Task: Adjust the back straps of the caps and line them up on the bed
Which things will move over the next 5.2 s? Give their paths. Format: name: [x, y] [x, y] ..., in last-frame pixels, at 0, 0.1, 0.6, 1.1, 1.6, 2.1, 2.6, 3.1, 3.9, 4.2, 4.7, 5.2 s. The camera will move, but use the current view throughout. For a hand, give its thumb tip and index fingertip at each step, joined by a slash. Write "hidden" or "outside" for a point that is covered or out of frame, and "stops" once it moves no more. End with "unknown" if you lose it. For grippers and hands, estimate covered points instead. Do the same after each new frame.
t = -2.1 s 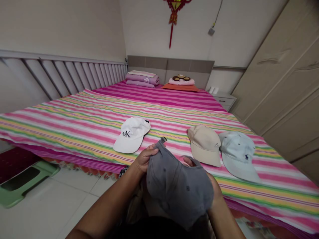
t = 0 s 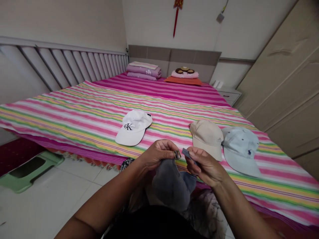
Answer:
gray Always baseball cap: [172, 185] [170, 185] [168, 185] [170, 187] [169, 185] [170, 185] [170, 181] [168, 179] [171, 183] [168, 181] stops
left hand: [176, 155]/[176, 151] [176, 155]/[175, 150] [175, 153]/[174, 151] [174, 155]/[174, 153] [173, 154]/[172, 152] [173, 156]/[171, 151] [173, 149]/[171, 152] [175, 152]/[172, 155] [170, 150]/[164, 153] [167, 154]/[169, 152] [173, 161]/[172, 159] [172, 158]/[172, 158]
right hand: [189, 152]/[191, 158] [185, 154]/[188, 160] [180, 156]/[183, 162] [177, 156]/[181, 161] [176, 154]/[176, 158] [177, 158]/[178, 152] [177, 154]/[176, 154] [171, 159]/[171, 151] [173, 154]/[175, 156] [174, 151]/[176, 152] [173, 150]/[175, 156] [175, 148]/[177, 152]

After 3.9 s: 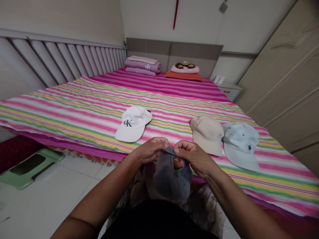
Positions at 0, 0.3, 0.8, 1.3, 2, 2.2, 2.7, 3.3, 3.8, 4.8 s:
gray Always baseball cap: [172, 179] [169, 177] [168, 178] [169, 178] [168, 180] [165, 182] [166, 185] [165, 187] [167, 189] [174, 182]
left hand: [170, 145]/[165, 149] [168, 149]/[170, 147] [174, 157]/[173, 154] [173, 154]/[173, 154] [173, 155]/[170, 154] [171, 154]/[168, 153] [173, 157]/[170, 157] [174, 158]/[172, 158] [177, 160]/[176, 160] [176, 149]/[176, 151]
right hand: [174, 150]/[176, 152] [175, 147]/[177, 148] [174, 146]/[176, 151] [176, 143]/[178, 148] [176, 146]/[178, 148] [177, 148]/[181, 152] [175, 155]/[180, 158] [176, 159]/[183, 161] [178, 161]/[185, 162] [180, 153]/[180, 149]

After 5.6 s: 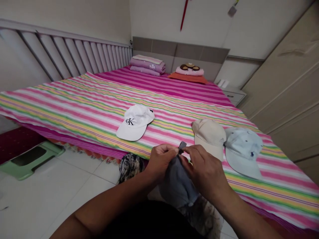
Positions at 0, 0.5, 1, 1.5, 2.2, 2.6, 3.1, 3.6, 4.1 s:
gray Always baseball cap: [178, 184] [178, 185] [175, 183] [178, 186] [181, 186] [180, 185] [179, 185] [181, 189] [192, 192]
left hand: [178, 150]/[176, 154] [180, 151]/[178, 154] [178, 151]/[176, 155] [180, 155]/[180, 157] [183, 152]/[181, 154] [181, 153]/[180, 155] [181, 155]/[182, 158] [184, 155]/[185, 157] [189, 150]/[189, 158]
right hand: [184, 153]/[182, 151] [185, 153]/[184, 157] [186, 149]/[182, 141] [183, 160]/[182, 151] [191, 160]/[185, 155] [188, 158]/[188, 162] [190, 163]/[190, 168] [207, 161]/[201, 156] [203, 153]/[210, 165]

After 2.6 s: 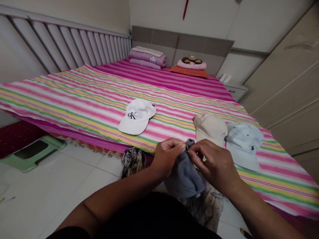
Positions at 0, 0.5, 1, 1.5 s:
gray Always baseball cap: [184, 175] [184, 176] [186, 179] [197, 182]
left hand: [185, 145]/[184, 148] [185, 147]/[187, 150] [189, 147]/[189, 149] [194, 142]/[193, 150]
right hand: [192, 150]/[192, 154] [194, 154]/[194, 160] [213, 152]/[206, 148] [208, 145]/[214, 157]

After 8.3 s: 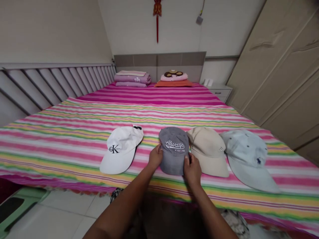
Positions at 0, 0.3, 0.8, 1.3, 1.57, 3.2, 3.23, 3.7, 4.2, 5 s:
white CK baseball cap: [121, 148] [121, 148] [121, 148] [121, 148] [121, 148] [122, 147] [123, 147] [113, 142] [127, 147] [160, 157]
left hand: [161, 149]/[163, 143] [161, 150]/[161, 149] [170, 132]/[168, 134] [179, 132]/[177, 132] [178, 128]/[175, 130] [110, 160]/[107, 159] [110, 159]/[108, 158] [101, 159]/[101, 155] unknown
right hand: [187, 157]/[187, 152] [173, 172]/[180, 160] [176, 172]/[176, 160] [176, 172]/[176, 161] [179, 171]/[175, 160] [181, 208]/[176, 203] [180, 208]/[176, 203] [181, 208]/[177, 204] [178, 208]/[173, 207] [182, 163]/[169, 155]

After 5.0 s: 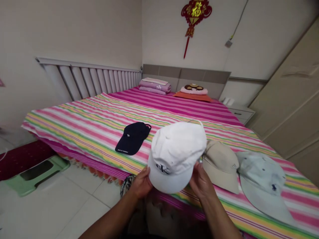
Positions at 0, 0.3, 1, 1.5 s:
white CK baseball cap: [176, 155] [180, 184] [186, 189] [188, 192]
left hand: [151, 168]/[154, 161] [153, 171]/[160, 170] [158, 159]/[170, 158] [162, 160]/[169, 157]
right hand: [198, 162]/[186, 155] [203, 167]/[193, 161] [218, 172]/[203, 171] [220, 183]/[210, 183]

